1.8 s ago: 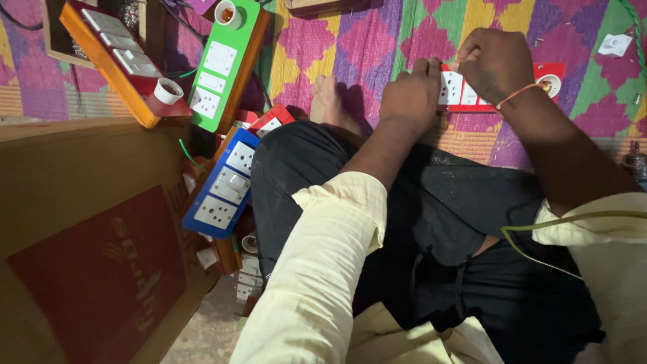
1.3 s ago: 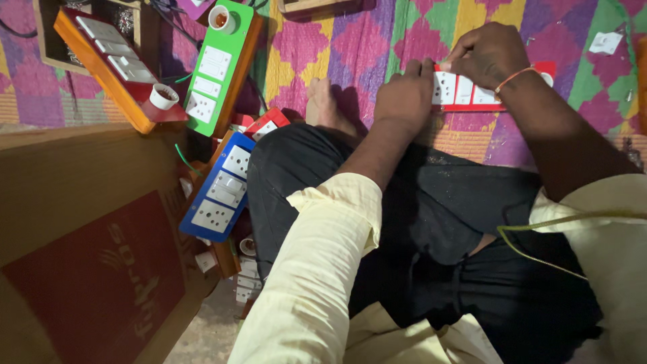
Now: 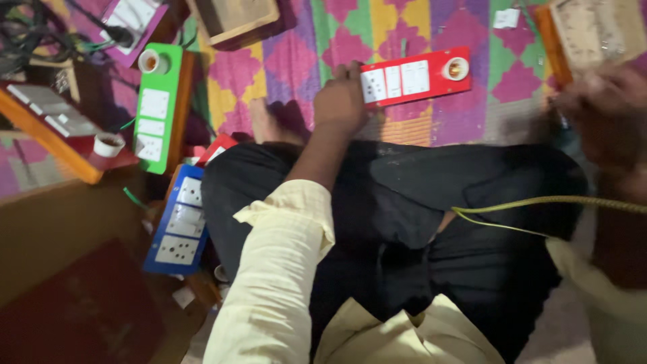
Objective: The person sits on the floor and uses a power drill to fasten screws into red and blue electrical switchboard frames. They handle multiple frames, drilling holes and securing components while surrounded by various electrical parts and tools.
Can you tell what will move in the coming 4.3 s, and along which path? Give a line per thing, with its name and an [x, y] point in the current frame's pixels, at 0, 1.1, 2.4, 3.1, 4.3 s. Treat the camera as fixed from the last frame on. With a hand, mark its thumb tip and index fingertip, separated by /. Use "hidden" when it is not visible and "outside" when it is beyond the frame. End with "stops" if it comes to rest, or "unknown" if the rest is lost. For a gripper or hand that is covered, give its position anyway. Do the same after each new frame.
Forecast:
teal power drill: [576, 157] [572, 147] [546, 95] [549, 82] [564, 55]
left hand: [373, 111]/[354, 65] [361, 116]/[342, 65] [381, 106]/[381, 73] stops
right hand: [582, 89]/[584, 74] [594, 166]/[601, 169] [554, 127]/[562, 132] [560, 117]/[571, 109] [581, 83]/[574, 77]

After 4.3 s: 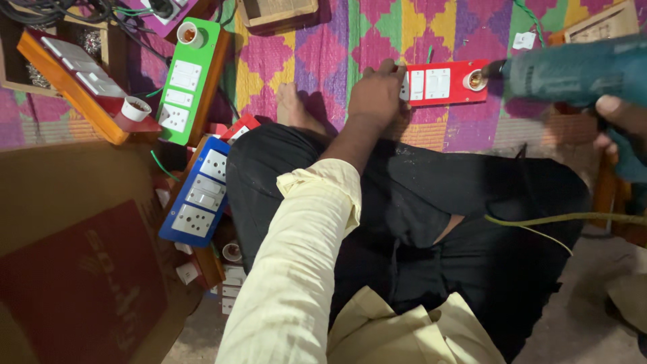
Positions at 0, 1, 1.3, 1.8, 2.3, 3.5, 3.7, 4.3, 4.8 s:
teal power drill: [578, 73] [573, 57] [573, 58] [572, 57] [573, 58] [565, 57] [565, 49] [566, 39] [571, 41]
left hand: [401, 101]/[401, 69] [403, 108]/[403, 69] [404, 106]/[404, 68] [404, 104]/[405, 65] [403, 106]/[405, 68] [405, 106]/[405, 67] [404, 96]/[408, 66] [402, 92]/[408, 68] [405, 86]/[409, 64]
right hand: [592, 101]/[584, 95] [576, 81]/[564, 78] [571, 74]/[566, 70] [556, 77]/[548, 65] [569, 73]/[568, 67] [554, 75]/[556, 66] [546, 65]/[547, 57] [550, 57]/[567, 46] [566, 66]/[572, 52]

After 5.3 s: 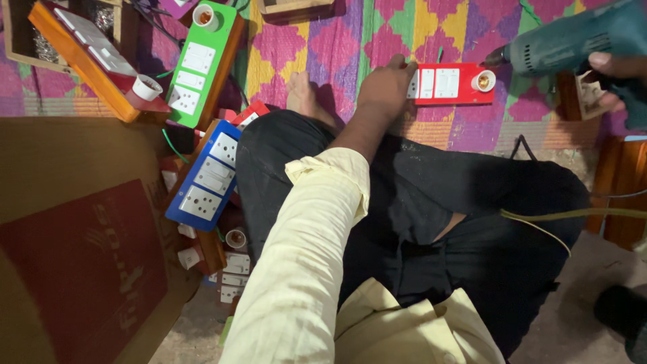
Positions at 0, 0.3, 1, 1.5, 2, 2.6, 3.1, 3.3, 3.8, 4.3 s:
red switchboard with white sockets and bulb holder: [445, 84] [444, 85] [449, 86] [450, 85] [452, 85] [454, 81] stops
teal power drill: [580, 42] [579, 59] [507, 112] [503, 112] [503, 111] [493, 108] [494, 103] [488, 102] [503, 95] [506, 96]
left hand: [404, 102]/[413, 64] [400, 91]/[411, 59] [400, 117]/[422, 66] [403, 114]/[423, 66] [403, 104]/[424, 66] [406, 93]/[424, 66] [414, 87]/[428, 65] [414, 85]/[429, 69] [414, 83]/[431, 65] [408, 94]/[430, 60]
right hand: [572, 79]/[574, 71] [569, 101]/[572, 91] [512, 141]/[524, 130] [511, 140]/[523, 135] [512, 140]/[526, 134] [495, 143]/[528, 120] [499, 137]/[535, 109] [496, 141]/[530, 107] [504, 130]/[536, 97] [509, 128]/[513, 113]

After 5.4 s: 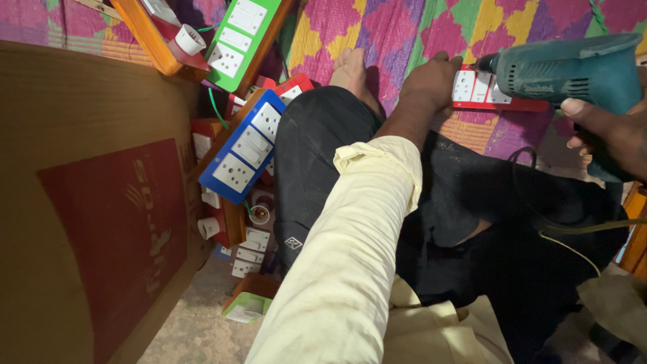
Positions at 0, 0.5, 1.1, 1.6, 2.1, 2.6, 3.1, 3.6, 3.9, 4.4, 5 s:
red switchboard with white sockets and bulb holder: [495, 91] [496, 92] [496, 91] [496, 91] [497, 92] [498, 92] [505, 92] [507, 90] [505, 86] [495, 87] [376, 40]
teal power drill: [568, 71] [569, 71] [573, 73] [571, 76] [572, 74] [570, 73] [570, 49] [560, 46] [553, 53] outside [616, 200]
left hand: [452, 89]/[457, 63] [457, 81]/[459, 60] [453, 84]/[459, 62] [453, 87]/[460, 61] [451, 93]/[460, 61] [451, 93]/[461, 62] [459, 81]/[464, 66] [457, 89]/[461, 71] [451, 94]/[459, 64] [448, 110]/[467, 60] [362, 102]/[329, 48]
right hand: [563, 104]/[567, 98] [558, 103]/[558, 106] [572, 112]/[571, 120] [565, 112]/[566, 115] [570, 110]/[566, 119] [559, 110]/[565, 112] [548, 82]/[559, 69] [550, 86]/[568, 55] [553, 92]/[590, 70] outside [608, 243]/[580, 203]

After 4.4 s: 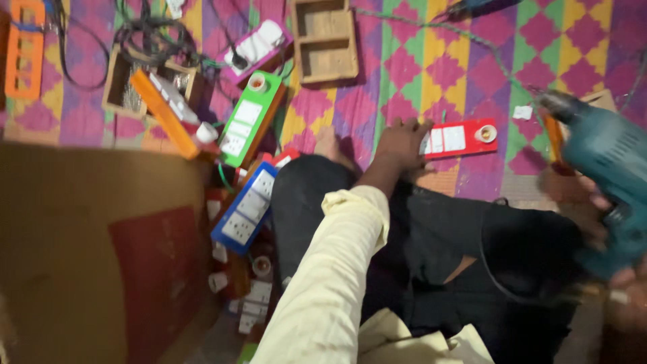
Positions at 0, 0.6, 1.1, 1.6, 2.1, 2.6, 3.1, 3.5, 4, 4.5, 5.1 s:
red switchboard with white sockets and bulb holder: [453, 140] [368, 124] hidden hidden hidden hidden hidden hidden hidden hidden [233, 325]
teal power drill: [607, 152] [581, 222] [541, 211] [535, 217] [538, 214] [523, 210] [530, 216] [506, 234] [563, 223] [524, 219] [518, 184]
blue empty switchboard frame: hidden hidden outside outside outside outside outside outside [640, 262] [620, 147] [389, 137]
left hand: [419, 162]/[425, 122] [339, 162]/[308, 126] [329, 185]/[308, 159] [329, 181]/[316, 159] [408, 249]/[414, 223] [505, 260]/[533, 236] [503, 257]/[527, 236] [598, 251]/[577, 227] [614, 261]/[641, 259] [550, 160]/[577, 151] [391, 147]/[388, 144]
right hand: [610, 190]/[580, 174] [587, 262]/[553, 228] [551, 238]/[519, 212] [552, 249]/[506, 223] [552, 246]/[507, 220] [534, 245]/[504, 226] [540, 248]/[503, 226] [510, 243]/[483, 226] [558, 299]/[534, 241] [529, 248]/[494, 226] [514, 219]/[512, 214]

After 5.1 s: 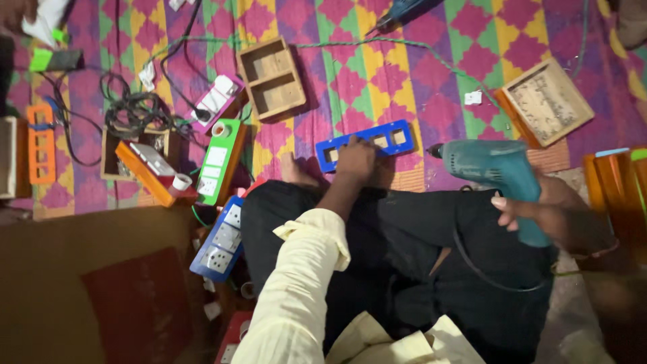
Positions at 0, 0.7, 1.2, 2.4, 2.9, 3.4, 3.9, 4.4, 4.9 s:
teal power drill: [492, 165] [464, 151] [463, 148] [455, 133] [482, 139] [477, 117] [467, 117] stops
blue empty switchboard frame: [366, 146] [378, 145] stops
left hand: [374, 154]/[372, 151] [390, 150]/[389, 150] [390, 149]/[390, 148] [394, 149]/[394, 151] stops
right hand: [494, 201]/[496, 195] [471, 182]/[478, 183] [468, 178]/[479, 181] [463, 163]/[493, 164] [489, 167]/[507, 170] [485, 141]/[488, 148] [472, 139]/[482, 142] [471, 139]/[483, 139] [468, 137]/[481, 134]

